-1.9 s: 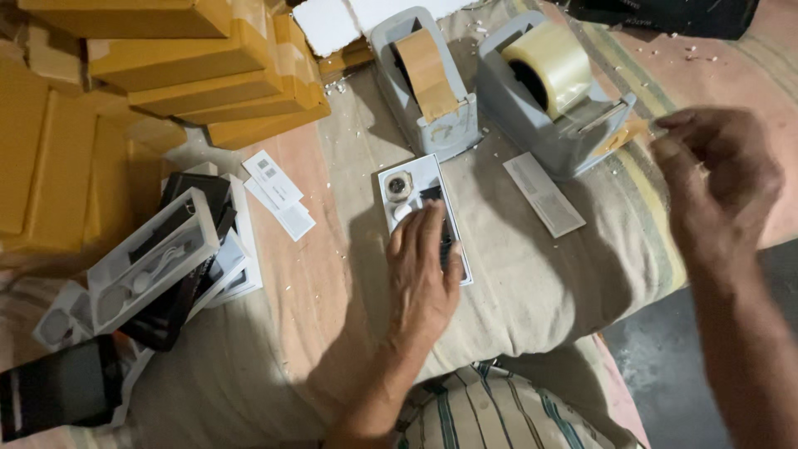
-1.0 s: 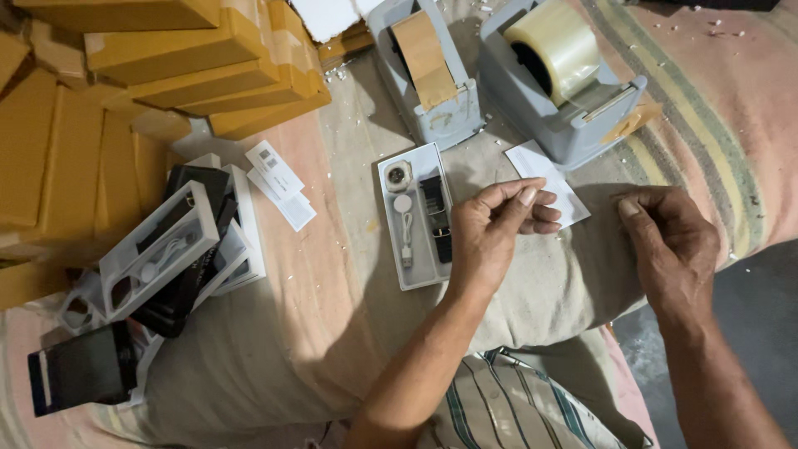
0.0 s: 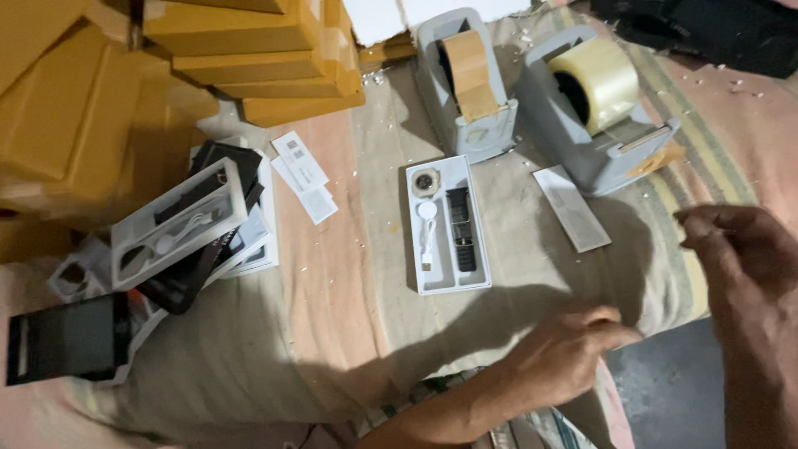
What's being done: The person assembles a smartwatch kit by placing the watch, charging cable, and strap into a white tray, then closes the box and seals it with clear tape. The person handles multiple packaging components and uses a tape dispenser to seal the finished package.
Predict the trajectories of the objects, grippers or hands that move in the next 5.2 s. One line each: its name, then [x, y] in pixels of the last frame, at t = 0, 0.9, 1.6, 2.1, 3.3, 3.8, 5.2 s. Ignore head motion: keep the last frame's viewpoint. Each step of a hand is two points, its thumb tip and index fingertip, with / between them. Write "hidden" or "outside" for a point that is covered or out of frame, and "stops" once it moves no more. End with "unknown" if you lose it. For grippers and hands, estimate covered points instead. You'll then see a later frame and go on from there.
piece of clear tape: hidden hidden [657, 145] [664, 159] [654, 189] [640, 224] [518, 249]
left hand: [617, 343]/[646, 327] [604, 83]/[578, 103] [598, 100]/[591, 130] [600, 125]/[588, 114] [663, 163]/[643, 194] [643, 195]/[626, 220] [454, 244]/[447, 254]
right hand: [694, 222]/[691, 220] [645, 111]/[655, 102] [686, 144]/[674, 159] [706, 157]/[693, 170] [657, 195]/[667, 176] [651, 221]/[661, 204] [530, 247]/[536, 215]

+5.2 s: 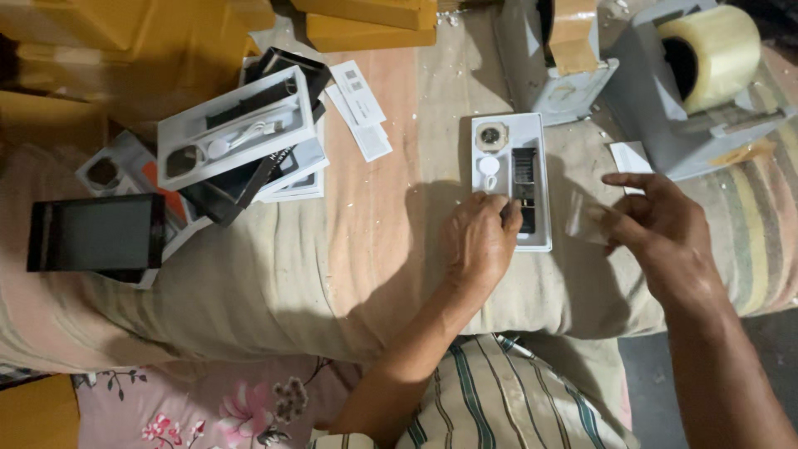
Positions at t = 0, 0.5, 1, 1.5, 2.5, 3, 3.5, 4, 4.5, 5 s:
piece of clear tape: [585, 217] [581, 186] [577, 184] [582, 200] [535, 211] [552, 210] [614, 229] [598, 249] [589, 248] [574, 263]
left hand: [517, 202]/[506, 212] [531, 211]/[518, 188] [567, 243]/[536, 222] [553, 226]/[508, 208] [514, 231]/[513, 225] [469, 220]/[516, 217] [557, 261]/[565, 240] [584, 271]/[582, 238] [568, 254]/[570, 237] [573, 271]/[573, 258]
right hand: [603, 215]/[610, 185] [598, 180]/[609, 149] [590, 177]/[603, 152] [600, 176]/[594, 160] [633, 197]/[592, 170] [671, 231]/[606, 189] [769, 255]/[692, 200] [623, 292]/[691, 207] [591, 299]/[670, 219] [605, 281]/[621, 233]

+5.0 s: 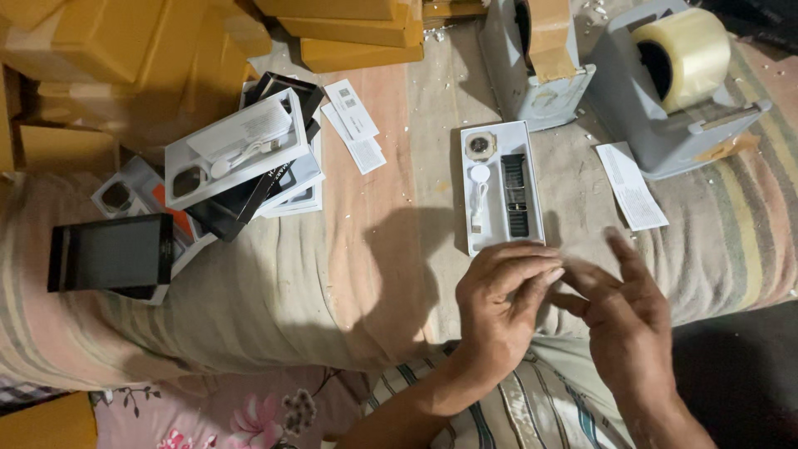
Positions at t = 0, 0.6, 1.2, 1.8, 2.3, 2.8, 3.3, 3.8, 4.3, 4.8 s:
piece of clear tape: [562, 263] [529, 198] [531, 205] [527, 204] [519, 198] [519, 195] [515, 191] [521, 198] stops
left hand: [558, 270]/[556, 258] [514, 187]/[506, 186] [520, 185]/[506, 181] [512, 185]/[500, 183] [512, 185]/[499, 183] [513, 179]/[504, 180] [504, 171]/[498, 175] [511, 177]/[510, 183] [515, 174]/[511, 189] [514, 170]/[500, 185]
right hand: [596, 280]/[611, 233] [540, 216]/[558, 192] [542, 222]/[565, 207] [540, 221]/[563, 207] [539, 228]/[530, 196] [534, 232]/[526, 184] [529, 225]/[528, 179] [534, 241]/[534, 201] [530, 241]/[540, 205] [517, 228]/[545, 212]

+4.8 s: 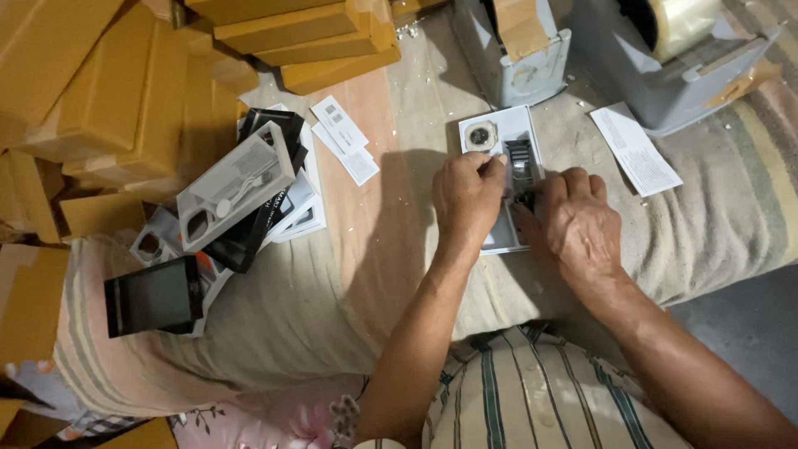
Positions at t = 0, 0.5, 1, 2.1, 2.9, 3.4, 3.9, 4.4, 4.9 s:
left hand: [502, 153]/[493, 171] [505, 155]/[495, 172] [507, 157]/[500, 169] [513, 197]/[511, 176] [509, 193]/[501, 163] [519, 218]/[511, 196] [516, 201]/[504, 164] [509, 193]/[503, 163] [511, 179]/[505, 151]
right hand: [519, 211]/[546, 189] [517, 206]/[545, 189] [518, 205]/[519, 185] [539, 201]/[539, 173] [533, 212]/[531, 179] [542, 218]/[534, 179] [542, 212]/[537, 171] [527, 197]/[518, 152] [523, 180]/[516, 136]

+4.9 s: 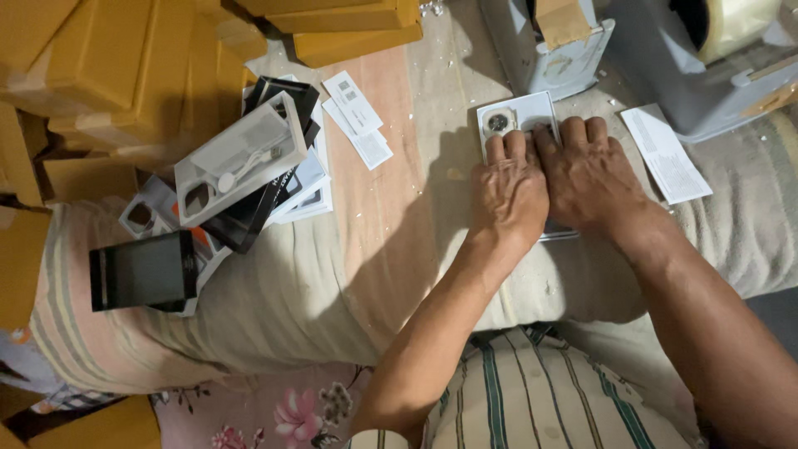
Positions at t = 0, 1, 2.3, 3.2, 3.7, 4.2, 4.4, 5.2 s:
white smartwatch box tray with watch, cable and strap: [526, 166] [526, 166] [531, 190] [530, 188] [526, 180] stops
left hand: [531, 175]/[527, 145] [552, 242]/[538, 230] [521, 238]/[503, 192] [526, 242]/[513, 199] [515, 236]/[508, 205] [528, 236]/[513, 191] [544, 250]/[513, 191] [516, 228]/[485, 190]
right hand: [543, 177]/[540, 131] [558, 216]/[562, 167] [526, 270]/[553, 201] [513, 267]/[542, 182] [493, 213]/[525, 139] [515, 226]/[541, 160] [539, 259]/[560, 198] [559, 244]/[582, 195]

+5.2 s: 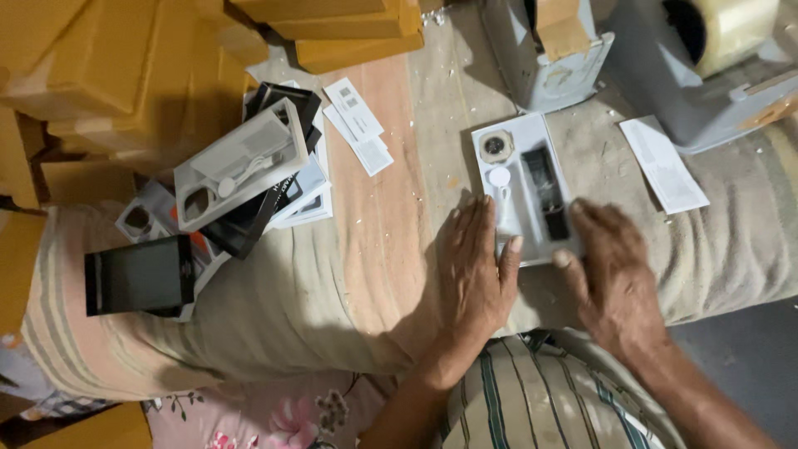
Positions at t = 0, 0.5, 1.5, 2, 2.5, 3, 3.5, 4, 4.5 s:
left hand: [515, 237]/[484, 199] [544, 271]/[482, 212] [544, 269]/[489, 209] [522, 252]/[491, 198] [526, 256]/[496, 203] [545, 244]/[486, 187] [505, 247]/[528, 144] [500, 227]/[451, 170] [479, 255]/[433, 163]
right hand: [558, 254]/[580, 206] [480, 209]/[483, 153] [523, 254]/[530, 183] [567, 294]/[569, 269] [723, 273]/[721, 262] [782, 243]/[788, 240] [770, 253]/[764, 228] [689, 261]/[725, 244] [616, 227]/[634, 183]

